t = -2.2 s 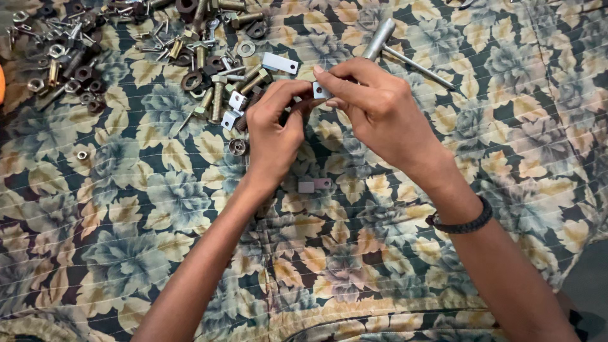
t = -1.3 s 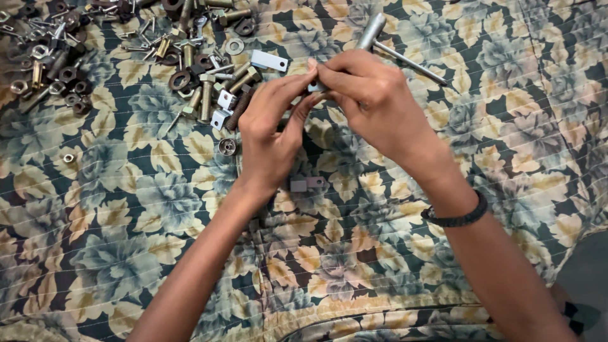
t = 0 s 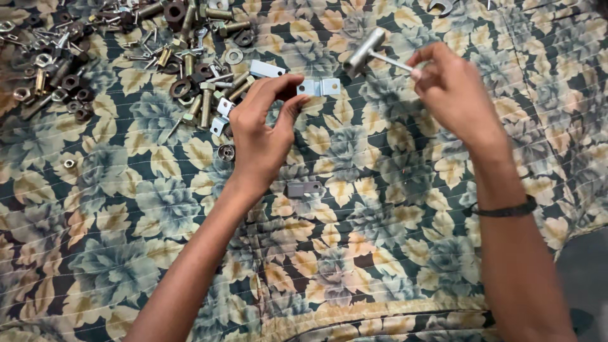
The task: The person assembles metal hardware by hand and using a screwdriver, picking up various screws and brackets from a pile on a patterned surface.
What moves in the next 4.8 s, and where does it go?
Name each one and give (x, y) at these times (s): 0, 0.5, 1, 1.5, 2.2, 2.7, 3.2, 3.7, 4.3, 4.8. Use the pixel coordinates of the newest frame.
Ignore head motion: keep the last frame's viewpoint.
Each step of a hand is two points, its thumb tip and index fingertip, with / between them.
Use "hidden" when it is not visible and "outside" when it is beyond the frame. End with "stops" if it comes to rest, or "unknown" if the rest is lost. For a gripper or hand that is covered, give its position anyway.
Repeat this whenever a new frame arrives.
silver two-hole saddle bracket: (318, 87) (311, 123) (296, 136) (296, 136) (296, 136) (296, 136) (296, 136) (303, 147) (312, 162) (325, 180)
T-handle socket wrench: (373, 54) (361, 66) (364, 76) (358, 85) stops
round metal cup fitting: (226, 152) (226, 152) (226, 152) (226, 152) (226, 152) (226, 152) (226, 152) (226, 152) (236, 128) (311, 148)
thin black bolt: hidden (297, 96) (282, 99) hidden hidden hidden hidden hidden hidden hidden
left hand: (300, 98)/(297, 77) (287, 109)/(297, 97) (276, 93)/(266, 72) (148, 68)/(150, 62) (109, 70)/(99, 73) (67, 94)/(42, 90) (172, 89)/(125, 62) (187, 104)/(174, 110) (234, 144)/(230, 147) (295, 144)/(311, 165)
right hand: (423, 81)/(413, 71) (415, 77)/(401, 87) (395, 82)/(396, 64) (298, 157)/(284, 126) (435, 13)/outside (363, 77)/(374, 48) (351, 86)/(369, 38) (300, 211)/(273, 190) (308, 173)/(295, 144) (315, 165)/(310, 133)

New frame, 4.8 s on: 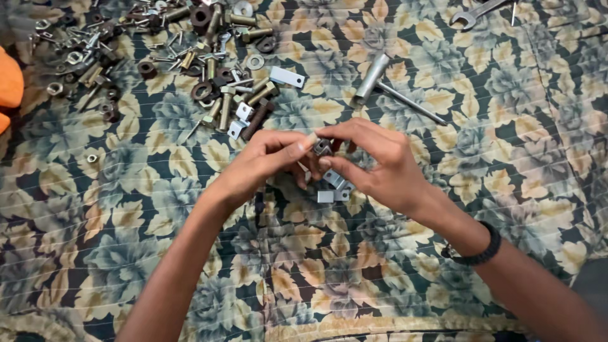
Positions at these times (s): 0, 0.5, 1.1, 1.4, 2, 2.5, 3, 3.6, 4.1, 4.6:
round metal cup fitting: (321, 147) (321, 137) (318, 146) (319, 145) (328, 151) (351, 160) (328, 159) (326, 162) (326, 154) (326, 143)
left hand: (305, 142)/(320, 164) (313, 142)/(328, 128) (318, 163)/(323, 135) (321, 163)/(325, 133) (311, 161)/(319, 119) (319, 177)/(329, 136) (328, 181)/(339, 147) (324, 182)/(330, 148) (326, 172)/(332, 143) (324, 159)/(327, 132)
right hand: (324, 164)/(321, 132) (332, 149)/(329, 124) (329, 158)/(332, 140) (329, 157)/(338, 146) (342, 163)/(348, 164) (357, 165)/(371, 176) (342, 164)/(348, 165) (341, 167)/(347, 176) (338, 159)/(345, 158) (339, 155)/(346, 150)

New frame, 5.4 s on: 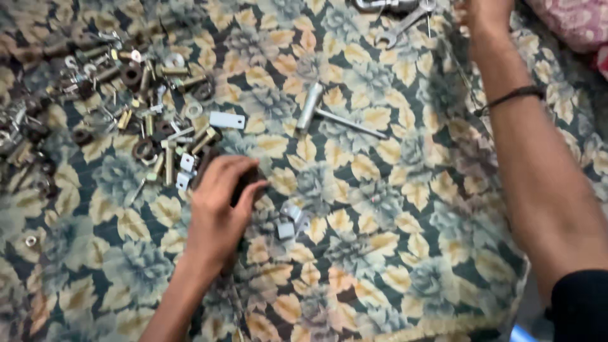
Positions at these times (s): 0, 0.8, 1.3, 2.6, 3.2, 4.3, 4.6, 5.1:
round metal cup fitting: hidden (266, 178) (285, 189) (290, 192) (291, 192) (287, 191) (288, 193) (289, 197)
yellow screwdriver: hidden hidden (342, 122) (351, 157) (351, 158) (343, 148) (335, 156) (343, 163)
left hand: (261, 186)/(252, 163) (274, 188)/(267, 164) (290, 195)/(293, 175) (288, 200)/(292, 178) (289, 201)/(293, 178) (289, 197)/(297, 181) (290, 196)/(298, 189) (298, 199)/(301, 191)
right hand: outside (486, 31)/(484, 36) (319, 148)/(320, 127) (320, 173)/(325, 159) (320, 174)/(324, 160) (312, 177)/(307, 168) (303, 186)/(298, 175) (346, 173)/(341, 159)

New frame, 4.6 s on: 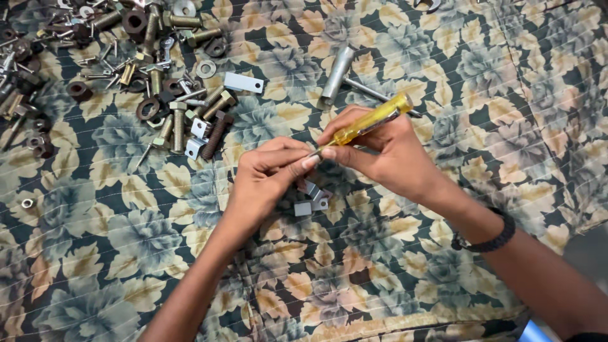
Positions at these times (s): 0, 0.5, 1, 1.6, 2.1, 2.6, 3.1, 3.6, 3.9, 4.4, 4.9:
round metal cup fitting: (307, 161) (307, 165) (308, 169) (309, 173) (304, 174) (302, 173) (303, 177) (302, 176) stops
yellow screwdriver: (369, 122) (374, 130) (379, 132) (378, 147) (376, 150) (373, 155) (371, 155) (363, 161) (378, 149) (370, 155) (371, 155)
left hand: (309, 164)/(317, 157) (318, 167)/(321, 158) (306, 180)/(320, 150) (313, 189)/(319, 158) (315, 188)/(318, 158) (309, 185)/(313, 157) (308, 193)/(313, 165) (306, 191)/(312, 164) stops
right hand: (328, 154)/(322, 141) (377, 142)/(372, 125) (382, 146)/(380, 129) (390, 163)/(387, 140) (382, 166)/(380, 145) (371, 167)/(369, 152) (378, 166)/(371, 148) (376, 163)/(378, 159) (369, 158)/(380, 161) (384, 156)/(381, 141) (387, 166)/(376, 150)

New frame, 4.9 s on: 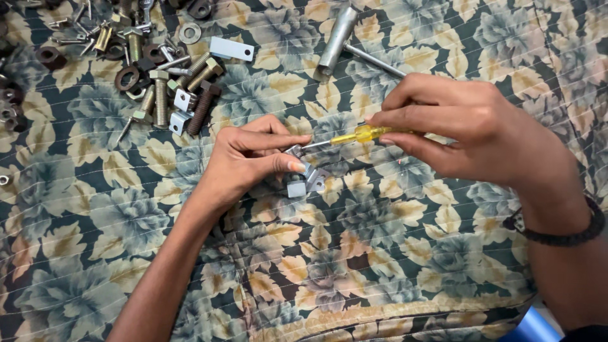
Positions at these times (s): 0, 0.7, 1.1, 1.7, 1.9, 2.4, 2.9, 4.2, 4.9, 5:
yellow screwdriver: (371, 132) (366, 125) (386, 120) (380, 128) (376, 132) (374, 134) (367, 134) (397, 92) (374, 128) (375, 127)
right hand: (389, 145)/(378, 127) (386, 127)/(384, 122) (390, 127)/(387, 115) (383, 138)/(381, 126) (379, 138)/(379, 132) (379, 150)/(377, 135) (383, 151)/(382, 136) (381, 111)/(379, 95) (378, 143)/(365, 122) (382, 142)/(367, 121)

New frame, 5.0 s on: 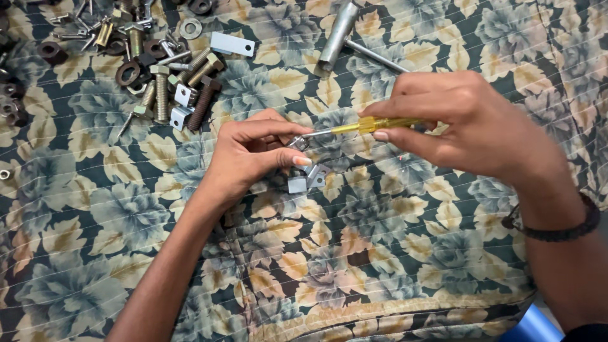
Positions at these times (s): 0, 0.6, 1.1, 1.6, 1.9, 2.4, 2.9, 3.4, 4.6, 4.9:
yellow screwdriver: (379, 123) (378, 124) (378, 124) (377, 131) (368, 142) (371, 134) (376, 128) (361, 128) (379, 137) (379, 136)
right hand: (386, 139)/(371, 117) (391, 140)/(372, 116) (391, 140)/(373, 117) (390, 137)/(376, 122) (381, 149)/(377, 133) (379, 148)/(369, 129) (371, 143)/(372, 140) (355, 140)/(370, 116) (378, 151)/(374, 134) (379, 150)/(375, 134)

